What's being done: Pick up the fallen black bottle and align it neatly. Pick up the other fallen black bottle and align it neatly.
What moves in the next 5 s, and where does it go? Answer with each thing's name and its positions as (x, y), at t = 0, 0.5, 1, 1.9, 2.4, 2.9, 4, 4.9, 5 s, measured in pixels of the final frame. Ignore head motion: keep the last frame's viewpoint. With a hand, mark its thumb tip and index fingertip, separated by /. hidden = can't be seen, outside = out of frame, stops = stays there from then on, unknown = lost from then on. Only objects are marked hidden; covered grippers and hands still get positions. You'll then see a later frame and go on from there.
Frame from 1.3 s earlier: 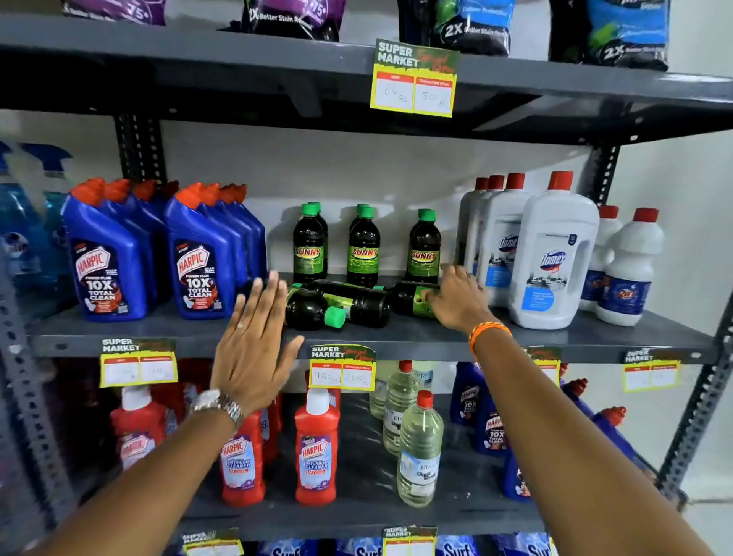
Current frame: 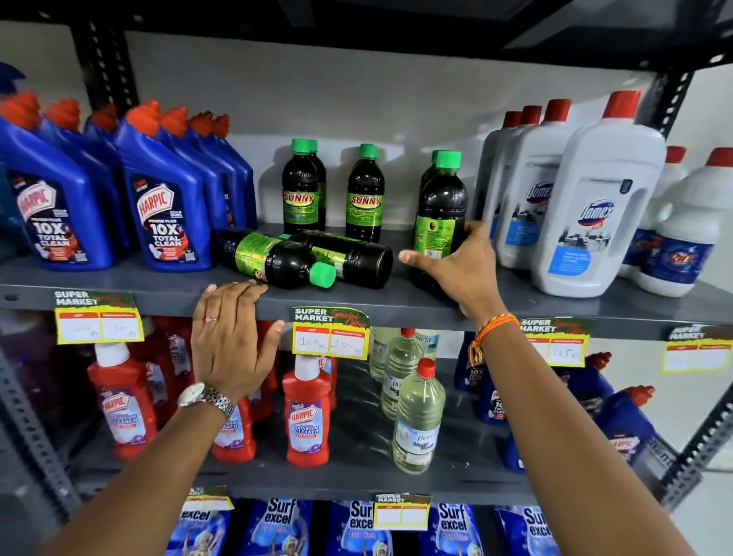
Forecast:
black Sunny bottle with green cap: (341, 258) (341, 258) (341, 258) (340, 259) (358, 218) (353, 220) (359, 219) (355, 211) (355, 211)
left hand: (275, 313)/(254, 289) (275, 314)/(255, 289) (275, 314)/(255, 288) (270, 314)/(257, 287) (272, 314)/(258, 289) (271, 314)/(257, 290) (269, 317)/(257, 290) (222, 328)/(211, 287) (220, 325)/(210, 286)
right hand: (399, 254)/(452, 231) (398, 268)/(453, 237) (411, 276)/(444, 243) (307, 246)/(332, 249) (350, 219)/(378, 208) (323, 176)/(386, 177) (349, 196)/(376, 162) (245, 247)/(299, 243) (254, 255)/(309, 248)

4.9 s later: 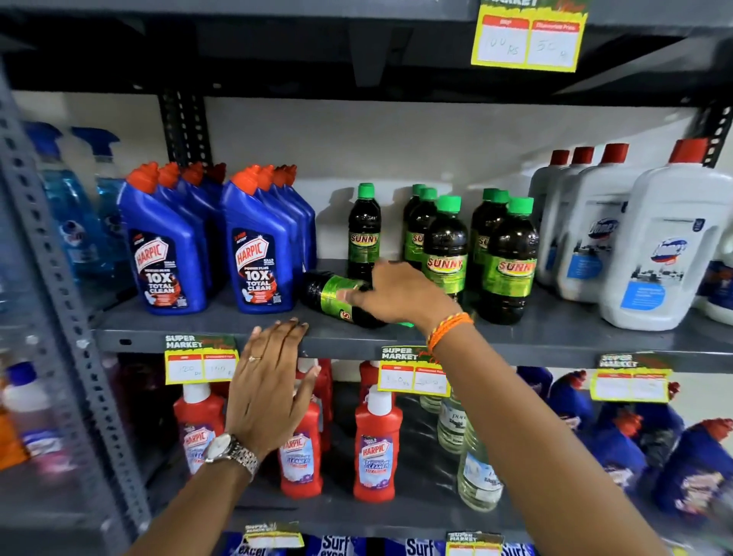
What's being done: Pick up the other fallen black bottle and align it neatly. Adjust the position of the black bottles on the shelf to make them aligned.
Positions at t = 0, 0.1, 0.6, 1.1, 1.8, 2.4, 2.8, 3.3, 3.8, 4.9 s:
black Sunny bottle with green cap: (510, 264) (510, 264) (510, 264) (510, 264) (510, 264) (510, 264) (510, 264) (510, 264) (510, 264) (527, 270)
black Sunny bottle with green cap: (344, 298) (343, 297) (367, 267) stops
left hand: (313, 367)/(299, 328) (311, 364)/(299, 327) (313, 365)/(299, 328) (313, 363)/(301, 330) (311, 357)/(300, 330) (359, 322)/(321, 287) (376, 321)/(362, 290) (372, 321)/(354, 289) (364, 352)/(330, 314) (360, 354)/(336, 330)
right hand: (339, 292)/(379, 285) (345, 299)/(386, 289) (358, 259)/(392, 210) (364, 298)/(377, 243) (341, 306)/(370, 275) (427, 303)/(469, 280) (420, 305)/(448, 282) (429, 312)/(443, 285) (503, 304)/(557, 284) (496, 318)/(512, 293)

